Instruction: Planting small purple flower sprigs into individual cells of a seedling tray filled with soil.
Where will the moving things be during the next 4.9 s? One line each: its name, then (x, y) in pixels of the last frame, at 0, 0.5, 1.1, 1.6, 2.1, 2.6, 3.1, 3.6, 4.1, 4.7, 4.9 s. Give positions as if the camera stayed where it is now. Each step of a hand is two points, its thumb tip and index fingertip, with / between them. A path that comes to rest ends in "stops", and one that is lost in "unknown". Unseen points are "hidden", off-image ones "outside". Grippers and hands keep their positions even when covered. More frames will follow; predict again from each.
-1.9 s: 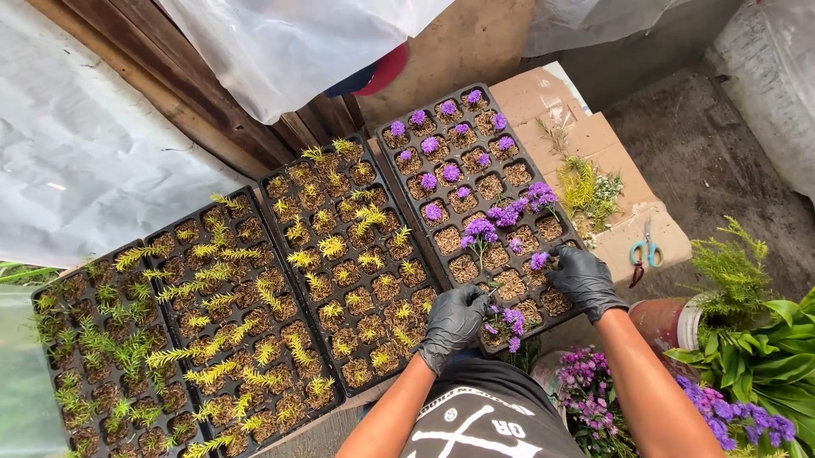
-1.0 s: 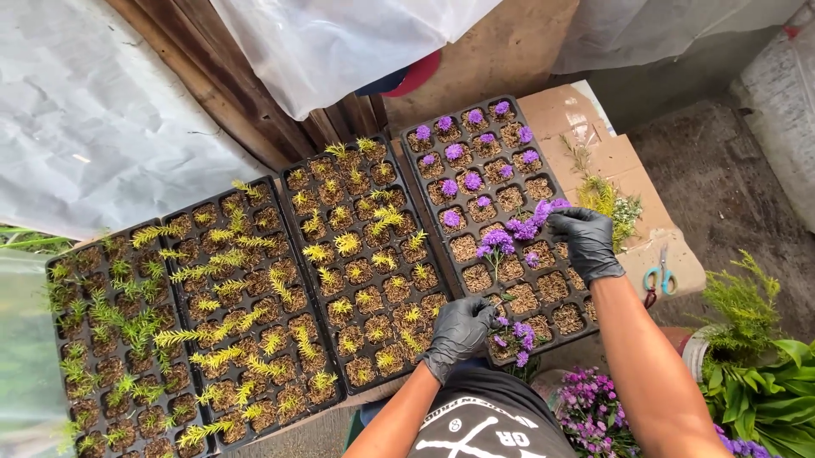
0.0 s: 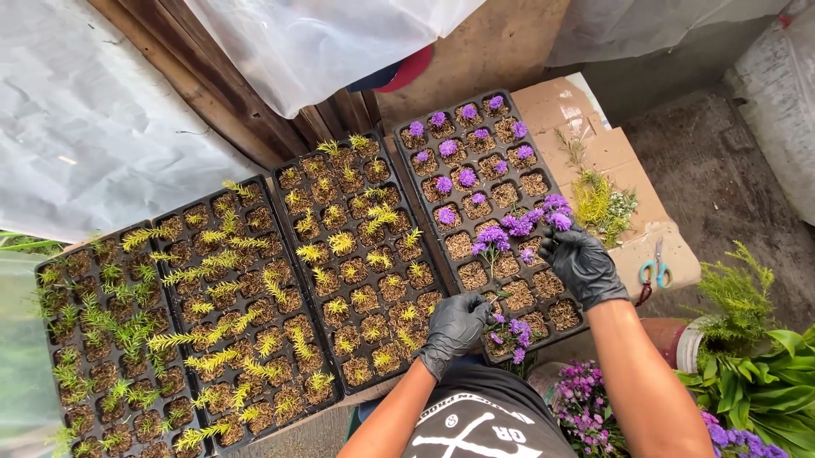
single purple flower sprig: (559, 221) (535, 176) (506, 180) (502, 189) stops
elongated purple flower cluster: (520, 224) (520, 224) (520, 224) (520, 224) (520, 224) (520, 224) (520, 224) (527, 234) (544, 255) stops
right hand: (557, 238)/(556, 220) (530, 184)/(534, 176) (506, 184)/(511, 180) (506, 194)/(507, 187) (507, 199)/(509, 195) (525, 200)/(519, 200) (519, 205)/(517, 201) (529, 214)/(530, 215) (532, 233)/(534, 231) (525, 220)/(503, 205) (524, 221)/(505, 209)

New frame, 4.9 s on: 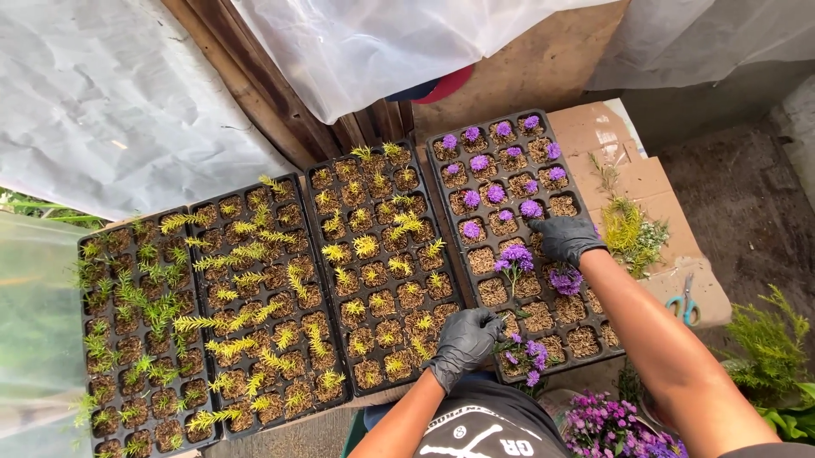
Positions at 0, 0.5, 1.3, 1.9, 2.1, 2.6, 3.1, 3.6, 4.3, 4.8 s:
elongated purple flower cluster: (565, 280) (565, 280) (563, 286) (583, 316) (584, 306) stops
left hand: (497, 322)/(498, 324) (498, 324)/(498, 330) (503, 329)/(502, 333) (501, 330)/(503, 337) (503, 330)/(503, 335) (501, 323)/(504, 328) (500, 312)/(501, 305) (485, 314)/(485, 307) (491, 309)/(491, 303) (492, 310)/(492, 305)
right hand: (549, 242)/(530, 229) (578, 248)/(572, 243) (572, 279)/(576, 270) (590, 310)/(590, 308) (576, 281)/(582, 278) (522, 320)/(514, 313) (596, 226)/(594, 224) (571, 205)/(572, 207) (564, 209)/(568, 211) (574, 202)/(572, 201)

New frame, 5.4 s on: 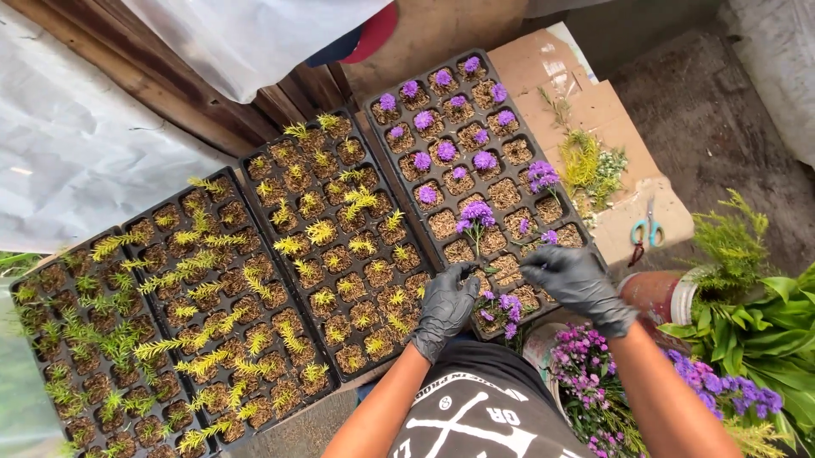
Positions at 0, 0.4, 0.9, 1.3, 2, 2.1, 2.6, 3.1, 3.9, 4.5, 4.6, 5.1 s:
small single purple flower sprig: (523, 225) (523, 225) (524, 226) (519, 208) (530, 136) (526, 140) (517, 150) stops
left hand: (475, 279)/(474, 268) (480, 287)/(485, 288) (472, 285)/(478, 297) (469, 286)/(474, 299) (460, 283)/(468, 294) stops
right hand: (520, 272)/(516, 269) (479, 291)/(477, 284) (530, 230)/(533, 223) (518, 214)/(521, 212) (529, 145)/(530, 138) (526, 147)/(529, 140) (518, 153)/(521, 147) (513, 156)/(517, 149) (510, 153)/(514, 152) (510, 152)/(516, 148) (514, 151)/(517, 148) (524, 152)/(519, 150)

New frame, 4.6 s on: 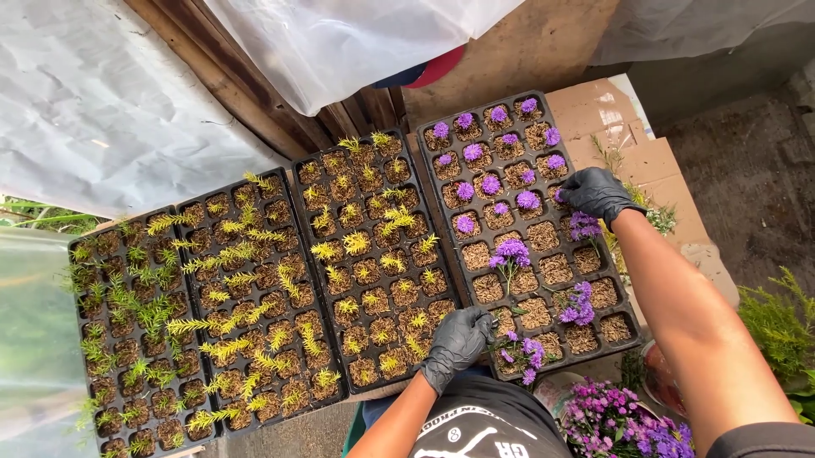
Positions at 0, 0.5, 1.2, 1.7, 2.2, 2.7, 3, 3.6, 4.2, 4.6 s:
round purple flower cluster on stem: (511, 254) (511, 254) (511, 254) (510, 257) (531, 285) (533, 307) stops
left hand: (485, 319)/(492, 325) (486, 318)/(493, 325) (481, 316)/(489, 325) (484, 323)/(491, 335) (478, 332)/(484, 346) (480, 318)/(489, 329) (483, 315)/(488, 327) (463, 316)/(467, 314) (459, 325)/(466, 322) (458, 326)/(466, 322)
right hand: (556, 194)/(559, 192) (566, 197)/(561, 193) (573, 193)/(567, 189) (498, 282)/(508, 298) (540, 310)/(539, 336) (528, 323)/(526, 315) (490, 329)/(487, 326) (516, 252)/(516, 251) (487, 252)/(494, 256) (481, 254)/(486, 259)

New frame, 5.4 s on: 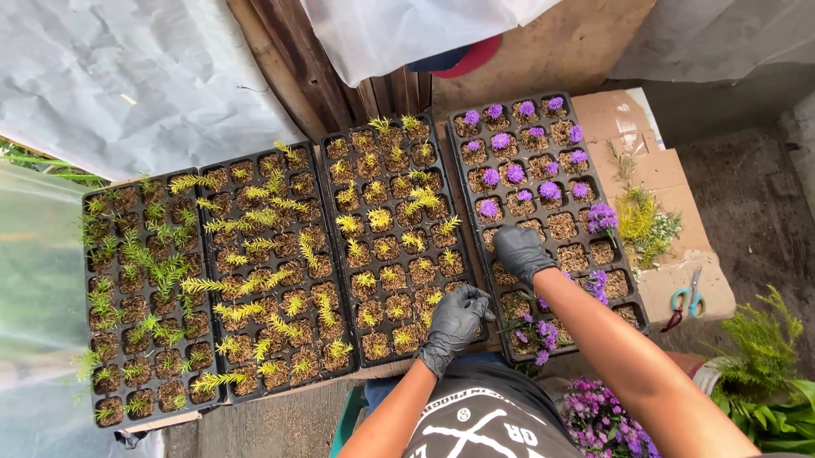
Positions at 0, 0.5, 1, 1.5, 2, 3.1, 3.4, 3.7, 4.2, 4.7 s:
branched stem with purple blossoms: (541, 335) (541, 335) (541, 335) (541, 335) (541, 335) (528, 329) (518, 323) (525, 326) (537, 331) (534, 330)
left hand: (486, 302)/(490, 299) (489, 304)/(493, 303) (479, 314)/(484, 313) (489, 327)/(491, 325) (499, 333)/(497, 326) (496, 333)/(495, 333) (490, 333)/(489, 335) (489, 332)/(488, 335) (499, 335)/(495, 335) (493, 325)/(492, 330)
right hand: (512, 250)/(514, 253) (523, 239)/(521, 241) (556, 269)/(557, 268) (545, 287)/(546, 285) (540, 307)/(541, 297) (533, 324)/(531, 315) (518, 310)/(521, 305) (508, 303)/(511, 301) (551, 318)/(552, 313) (548, 320)/(546, 317)

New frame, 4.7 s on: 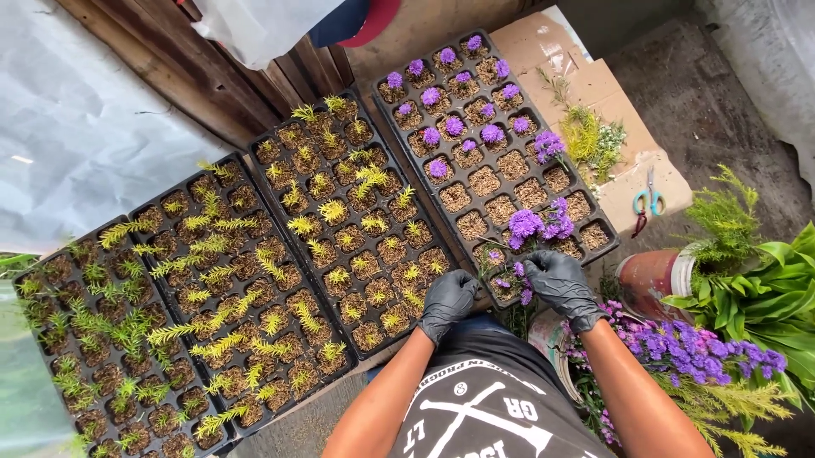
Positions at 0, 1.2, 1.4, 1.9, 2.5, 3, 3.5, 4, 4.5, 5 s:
branched stem with purple blossoms: (513, 275) (517, 280) (517, 280) (517, 280) (517, 280) (513, 280) (509, 281) (496, 274) (512, 285) (512, 285)
tiny purple flower sprig: (520, 268) (465, 185) (456, 190) stops
left hand: (475, 282)/(475, 287) (443, 269)/(448, 268) (434, 271)/(439, 272) (435, 272)/(438, 273) (440, 271)/(441, 271) (445, 270)/(448, 268) (467, 267)/(466, 264) (473, 258)/(471, 261) (468, 259)/(469, 264) (464, 258)/(468, 266)
right hand: (524, 261)/(521, 259) (459, 193)/(465, 194) (462, 197)/(468, 201) (461, 201)/(465, 199) (482, 232)/(481, 228) (479, 267)/(486, 269) (491, 246)/(493, 246) (467, 259)/(469, 254) (497, 255)/(501, 251) (491, 241)/(495, 236)

